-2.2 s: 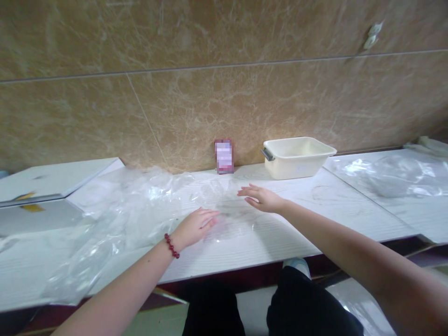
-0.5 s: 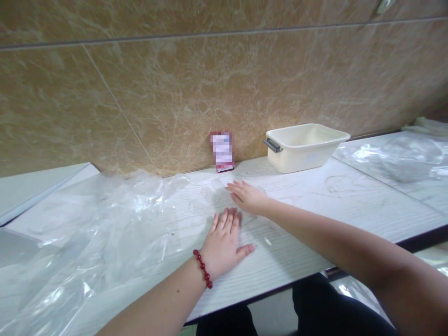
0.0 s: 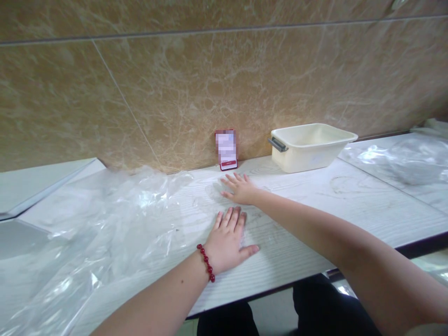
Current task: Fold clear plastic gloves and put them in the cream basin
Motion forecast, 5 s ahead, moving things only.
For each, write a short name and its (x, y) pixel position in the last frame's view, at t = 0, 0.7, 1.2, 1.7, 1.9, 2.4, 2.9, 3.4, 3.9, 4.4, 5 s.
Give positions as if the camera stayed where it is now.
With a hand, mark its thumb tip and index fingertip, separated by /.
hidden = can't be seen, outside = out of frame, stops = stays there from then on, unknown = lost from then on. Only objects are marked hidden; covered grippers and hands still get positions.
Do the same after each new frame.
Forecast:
clear plastic glove: (232, 211) (236, 208) (237, 207) (249, 208) (250, 208) (251, 212) (251, 214) (249, 215) stops
left hand: (257, 248)/(245, 215) (256, 247)/(246, 213) (259, 238)/(255, 212) (286, 228)/(278, 211) (281, 219)/(276, 206) (252, 191)/(253, 188) (251, 191)/(255, 194) (252, 204)/(250, 202) (249, 205)/(249, 203) (245, 206)/(240, 203) (257, 223)/(258, 212)
right hand: (223, 194)/(222, 179) (249, 180)/(247, 170) (270, 188)/(271, 188) (270, 183)/(268, 182) (269, 185)/(267, 182) (260, 195)/(259, 191) (257, 203)/(253, 196) (268, 204)/(260, 198) (273, 210)/(258, 200) stops

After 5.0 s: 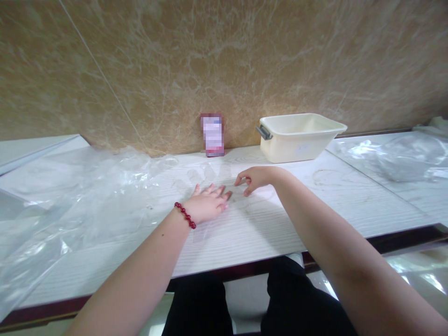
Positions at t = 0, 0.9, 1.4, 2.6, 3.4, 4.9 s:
clear plastic glove: (220, 199) (214, 199) (215, 200) (205, 197) stops
left hand: (228, 207)/(233, 197) (179, 178)/(178, 180) unknown
right hand: (247, 197)/(236, 186) (246, 197)/(236, 186) (245, 197)/(236, 186) (209, 183)/(204, 184) (212, 185)/(207, 187) (226, 181)/(213, 185)

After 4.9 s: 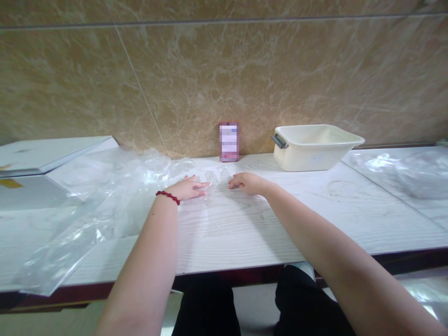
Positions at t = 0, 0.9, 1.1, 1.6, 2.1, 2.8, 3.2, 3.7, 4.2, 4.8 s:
clear plastic glove: (223, 199) (221, 196) (222, 195) (226, 200) (225, 207) (225, 214) (226, 222) (231, 244) (230, 239) (228, 213)
left hand: (207, 193)/(209, 184) (212, 194)/(213, 186) (215, 192)/(215, 185) (213, 182)/(217, 177) (213, 214)/(219, 204) (210, 253)/(216, 234) (214, 251)/(223, 237) (206, 274)/(219, 267) (196, 261)/(208, 253) (208, 205)/(207, 210)
right hand: (242, 185)/(229, 189) (243, 178)/(230, 180) (244, 178)/(231, 180) (254, 240)/(246, 233) (248, 231)/(249, 232) (248, 233)/(249, 231) (251, 262)/(245, 257) (273, 271)/(249, 254) (265, 264)/(253, 264) (248, 206)/(250, 207)

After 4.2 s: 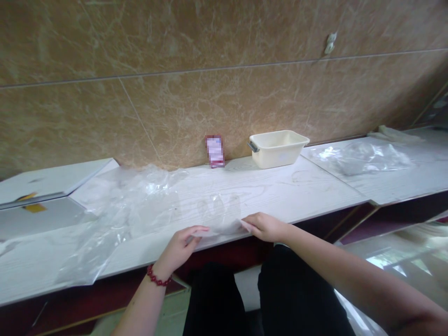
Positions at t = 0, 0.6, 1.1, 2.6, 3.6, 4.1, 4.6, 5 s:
clear plastic glove: (222, 218) (220, 206) (219, 204) (211, 204) (212, 204) (213, 203) stops
left hand: (201, 236)/(209, 231) (204, 202)/(204, 206) (205, 202)/(203, 204) (195, 201)/(192, 196) (201, 209)/(197, 202) (201, 194)/(200, 191) (213, 209)/(215, 198) (215, 213)/(213, 200)
right hand: (244, 227)/(239, 232) (233, 198)/(236, 199) (233, 197)/(235, 192) (216, 206)/(217, 195) (215, 206)/(217, 195) (212, 209)/(213, 197) (217, 207)/(215, 196) (219, 205)/(221, 192)

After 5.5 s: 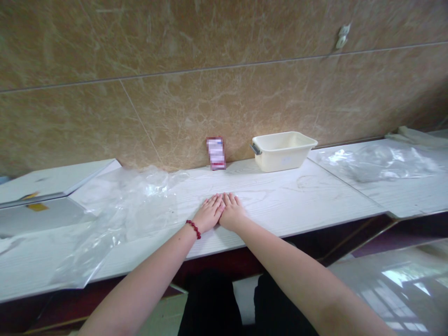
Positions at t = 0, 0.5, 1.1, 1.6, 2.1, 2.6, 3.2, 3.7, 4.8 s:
clear plastic glove: (216, 207) (220, 207) (223, 210) (225, 211) (225, 212) (236, 184) (239, 197) (238, 198) (241, 198)
left hand: (223, 206)/(223, 197) (218, 216)/(211, 197) (216, 221)/(212, 200) (222, 231)/(220, 212) (225, 223)/(229, 213) (220, 182)/(230, 178) (228, 190)/(235, 186) (226, 195)/(232, 186) (223, 185)/(231, 183)
right hand: (220, 212)/(220, 197) (226, 206)/(228, 194) (241, 209)/(239, 208) (241, 224)/(237, 225) (238, 217)/(233, 217) (270, 162)/(251, 177) (253, 188)/(252, 190) (245, 197)/(243, 195) (252, 191)/(255, 193)

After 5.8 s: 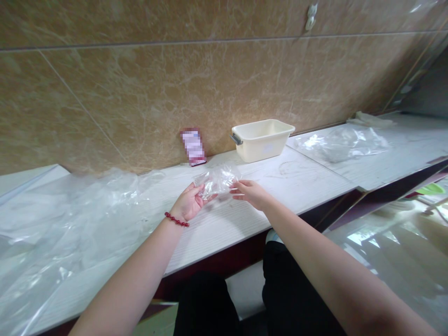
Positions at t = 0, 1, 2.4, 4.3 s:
clear plastic glove: (218, 183) (220, 184) (221, 182) (223, 193)
left hand: (205, 186)/(207, 179) (210, 192)/(211, 182) (209, 195)/(203, 171) unknown
right hand: (231, 183)/(230, 188) (235, 180)/(238, 182) (237, 184)/(234, 180) (246, 185)/(236, 182)

